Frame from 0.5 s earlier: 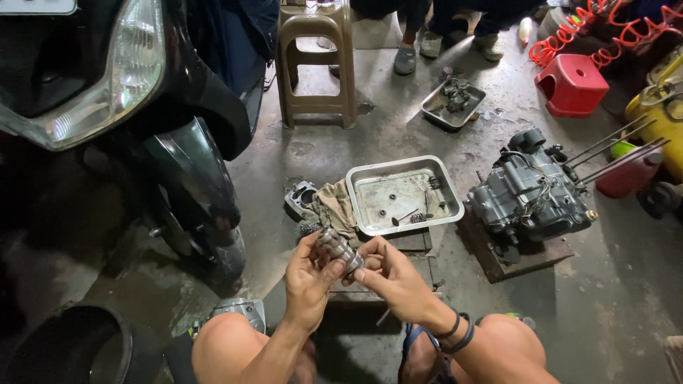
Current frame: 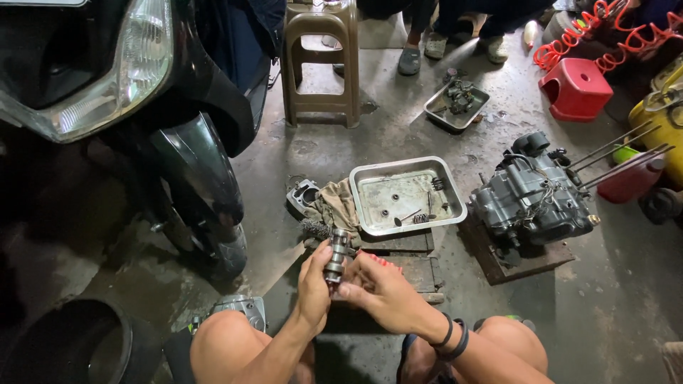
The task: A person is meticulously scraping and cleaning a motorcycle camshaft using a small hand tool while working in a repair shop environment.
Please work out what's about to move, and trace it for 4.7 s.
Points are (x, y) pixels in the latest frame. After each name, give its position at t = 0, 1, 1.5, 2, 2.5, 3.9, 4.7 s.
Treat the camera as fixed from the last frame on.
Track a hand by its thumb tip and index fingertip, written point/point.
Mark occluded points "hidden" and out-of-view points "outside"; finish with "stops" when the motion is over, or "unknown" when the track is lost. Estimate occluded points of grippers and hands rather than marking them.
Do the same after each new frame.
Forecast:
metal motorcycle camshaft: (336, 257) (347, 264) (350, 269) (355, 270) (362, 274) (365, 275) (366, 257)
left hand: (330, 249)/(345, 251) (359, 272)/(338, 241) (360, 271)/(353, 244) (362, 273)/(360, 247) (372, 279)/(360, 261) (377, 278)/(367, 260) (378, 264)/(370, 252)
right hand: (339, 289)/(348, 287) (365, 261)/(358, 246) (366, 260)/(356, 250) (366, 264)/(362, 251) (370, 268)/(365, 257) (374, 258)/(370, 256) (385, 236)/(374, 243)

